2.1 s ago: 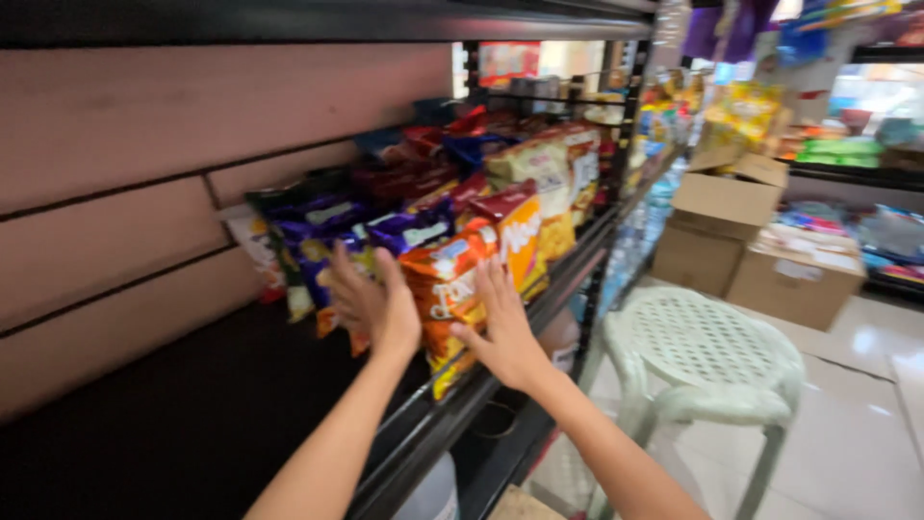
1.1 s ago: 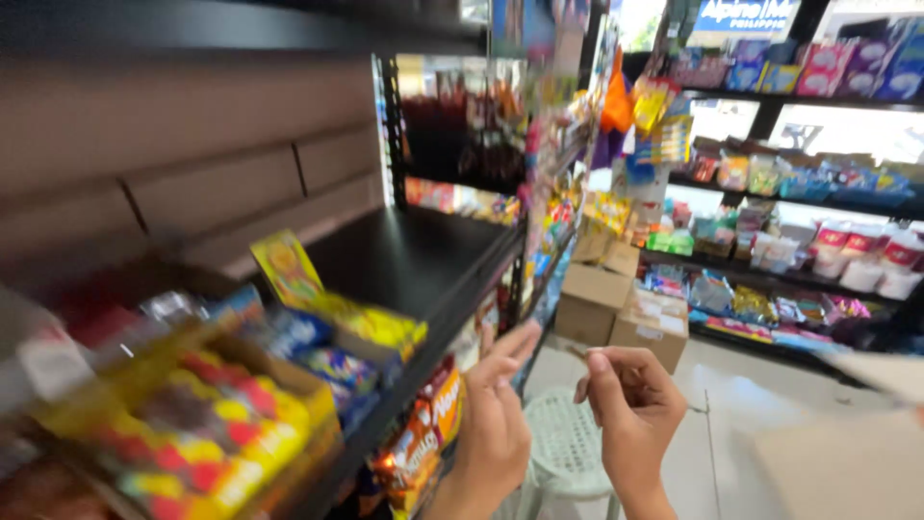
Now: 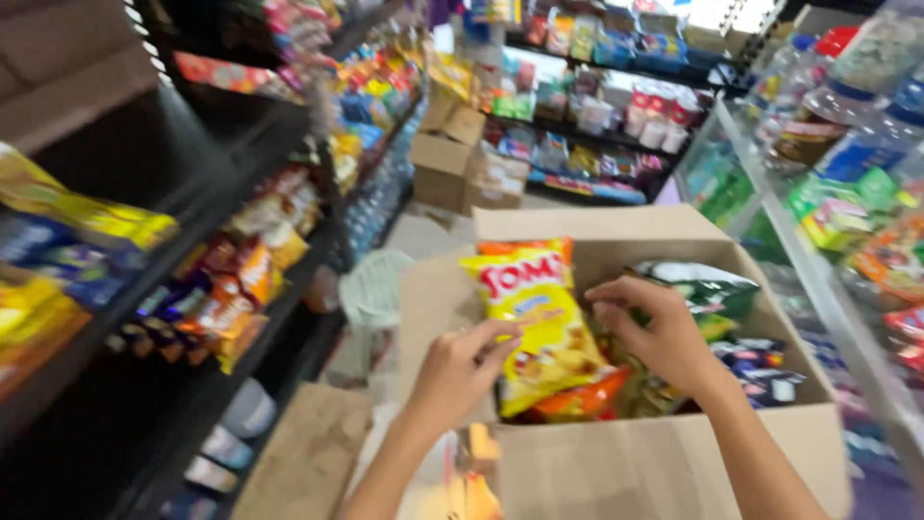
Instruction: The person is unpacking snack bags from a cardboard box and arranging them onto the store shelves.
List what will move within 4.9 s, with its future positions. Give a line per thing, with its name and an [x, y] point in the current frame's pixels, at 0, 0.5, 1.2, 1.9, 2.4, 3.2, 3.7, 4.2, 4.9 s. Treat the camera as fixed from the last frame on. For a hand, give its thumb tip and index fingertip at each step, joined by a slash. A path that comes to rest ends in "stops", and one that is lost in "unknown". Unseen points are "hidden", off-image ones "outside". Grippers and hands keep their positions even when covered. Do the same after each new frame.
yellow Tomi sweet corn bag: [537, 326] [549, 317] [585, 315] [770, 294] [818, 301] [831, 312] [853, 317] [862, 317] [840, 323]
orange Vcut potato chips bag: [523, 248] [523, 248] [523, 248] [535, 291] [507, 243] [594, 240] [515, 297] [514, 353] [495, 435]
left hand: [512, 342]/[508, 332] [534, 299]/[504, 256] [596, 318]/[549, 285] [582, 302]/[515, 263] [566, 271]/[528, 250] [649, 283]/[601, 278] [581, 346]/[537, 319] [547, 412]/[543, 377] [505, 466]/[505, 417]
right hand: [602, 308]/[594, 296] [664, 295]/[656, 286] [607, 334]/[601, 282] [778, 317]/[770, 280] [839, 325]/[825, 291] [856, 338]/[842, 296] [904, 340]/[858, 309] [917, 324]/[864, 301] [890, 336]/[857, 305]

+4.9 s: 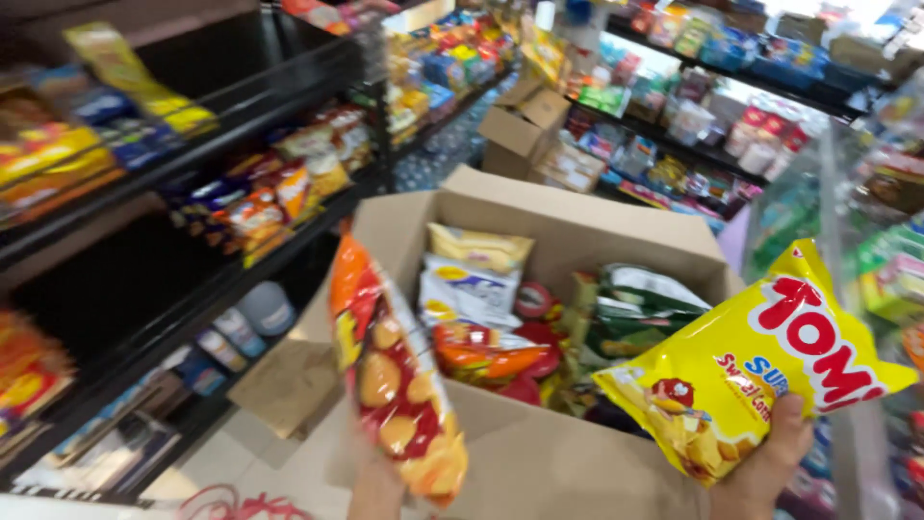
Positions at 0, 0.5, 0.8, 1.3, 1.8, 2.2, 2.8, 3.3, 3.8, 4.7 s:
yellow Tomi sweet corn bag: [751, 367] [368, 362] [208, 407] [163, 313] [257, 263] [244, 253] [193, 268] [190, 285] [180, 242] [183, 234]
orange Vcut potato chips bag: [393, 368] [79, 512] outside [102, 372] [229, 300] [223, 276] [134, 282] [123, 297] stops
left hand: [355, 381]/[388, 348] outside outside [26, 362]/[60, 364] [202, 278]/[210, 274] [201, 267]/[210, 277] [124, 274]/[104, 268] [216, 275]/[207, 252] [196, 209]/[159, 198] [203, 207]/[195, 186]
right hand: [791, 394]/[786, 356] [363, 383]/[398, 338] [247, 407]/[282, 365] [218, 322]/[245, 300] [281, 275]/[303, 254] [272, 259]/[286, 241] [217, 252]/[223, 230] [223, 252]/[220, 244] [234, 265]/[238, 263] [229, 265]/[230, 253]

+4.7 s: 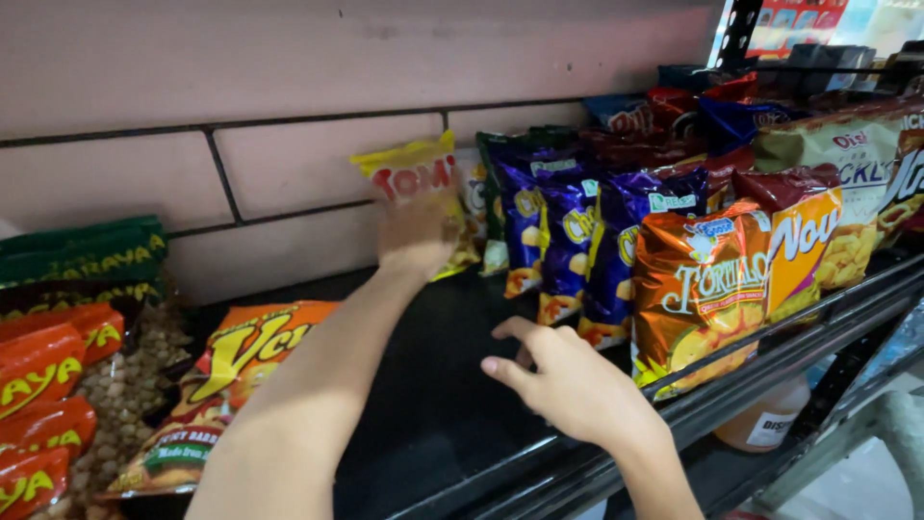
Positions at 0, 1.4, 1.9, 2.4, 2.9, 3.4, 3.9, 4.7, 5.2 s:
yellow Tomi sweet corn bag: [419, 202] [174, 235] stops
orange Vcut potato chips bag: [231, 378] [248, 412] [379, 460] [446, 254] [431, 241] [434, 242] [451, 235] [434, 252] [445, 229]
left hand: [454, 231]/[457, 187] [315, 302]/[258, 286] [362, 407]/[398, 376] [451, 249]/[432, 221] [430, 262]/[379, 263] [489, 302]/[462, 222] [484, 308]/[493, 241] [462, 269]/[367, 218] [483, 316]/[495, 257]
right hand: [490, 364]/[495, 332] [515, 354]/[525, 346] [458, 425]/[481, 342] [457, 308]/[485, 208] [481, 318]/[476, 238] [485, 305]/[487, 239] [506, 307]/[493, 257] [497, 337]/[482, 260] [495, 318]/[471, 276]

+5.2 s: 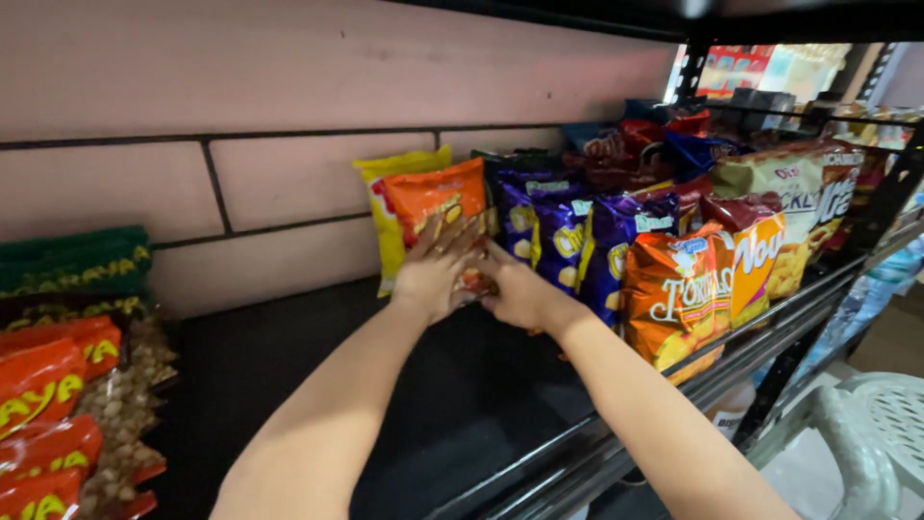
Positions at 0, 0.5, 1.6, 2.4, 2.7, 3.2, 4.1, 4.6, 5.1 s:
orange Vcut potato chips bag: [437, 220] [422, 244] hidden hidden [441, 203] stops
left hand: [470, 295]/[478, 244] [488, 304]/[494, 264] unknown

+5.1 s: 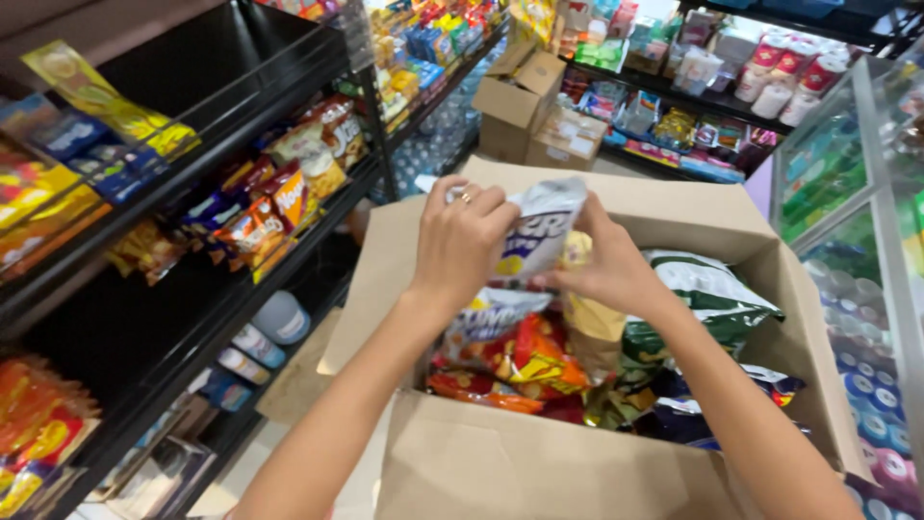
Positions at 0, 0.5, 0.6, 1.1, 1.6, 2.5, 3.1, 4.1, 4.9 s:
orange Vcut potato chips bag: [147, 248] [147, 248] [147, 248] [147, 248] [147, 248] [147, 248] [147, 248] [147, 248] [171, 235]
beige Oishi Potato Fries bag: [592, 306] [587, 328] [587, 328] [587, 328] [587, 328] [587, 328] [587, 328] hidden hidden
white Clover Chips bag: [527, 234] [588, 208] [604, 211] [679, 228] [635, 244] [225, 407] [238, 311] [221, 238] [228, 254]
white Clover Chips bag: [491, 321] [491, 321] [488, 324] [515, 315] [485, 264] [107, 405] [193, 272] [169, 240] [176, 255]
left hand: [508, 219]/[509, 221] [488, 262]/[461, 231] [496, 288]/[475, 273] [525, 324]/[497, 300] [489, 281]/[473, 240] [72, 424]/[172, 384] [194, 312]/[223, 295] [140, 261]/[137, 263] [183, 242]/[155, 241]
right hand: [535, 283]/[560, 194] [591, 261]/[606, 222] [608, 268]/[622, 234] [665, 286]/[672, 252] [647, 299]/[634, 259] [260, 455]/[268, 406] [275, 337]/[284, 323] [249, 253]/[251, 236] [248, 262]/[244, 253]

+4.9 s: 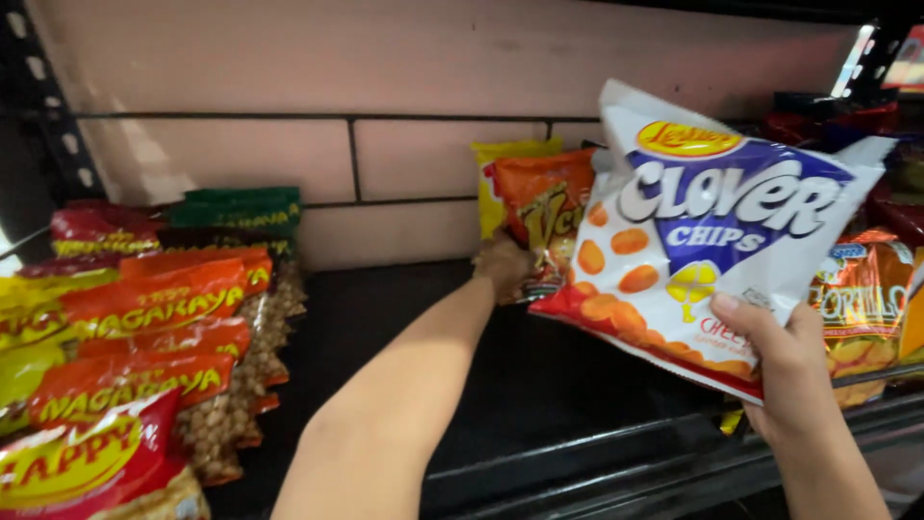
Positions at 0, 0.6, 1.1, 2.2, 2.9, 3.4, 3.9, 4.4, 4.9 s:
yellow Tomi sweet corn bag: [494, 188] [494, 188] [494, 188] [494, 188] [494, 188] [494, 188] [484, 192] [472, 204] [497, 240]
orange Vcut potato chips bag: [546, 220] [377, 291] [330, 288] stops
white Clover Chips bag: [707, 246] [649, 274] [645, 262] [834, 255] [786, 232] [732, 238] [638, 270] [623, 270] [614, 278]
white Clover Chips bag: [598, 181] [558, 245] [530, 290] [507, 234] [431, 227] [400, 240] stops
white Clover Chips bag: hidden hidden hidden hidden [541, 207] [541, 207] [542, 212] [543, 216] [536, 129]
left hand: [541, 252]/[504, 238] [356, 300]/[360, 293] [555, 283]/[576, 287] [503, 295]/[540, 261] [393, 205]/[383, 203] [491, 214]/[462, 146] [552, 197]/[554, 182] [550, 189]/[550, 170] [506, 96]/[488, 72]
right hand: [725, 302]/[715, 280] [684, 325]/[669, 306] [685, 319]/[660, 291] [831, 305]/[785, 277] [779, 292]/[774, 277] [737, 291]/[732, 284] [650, 307]/[686, 293] [637, 305]/[672, 289] [632, 302]/[657, 290]

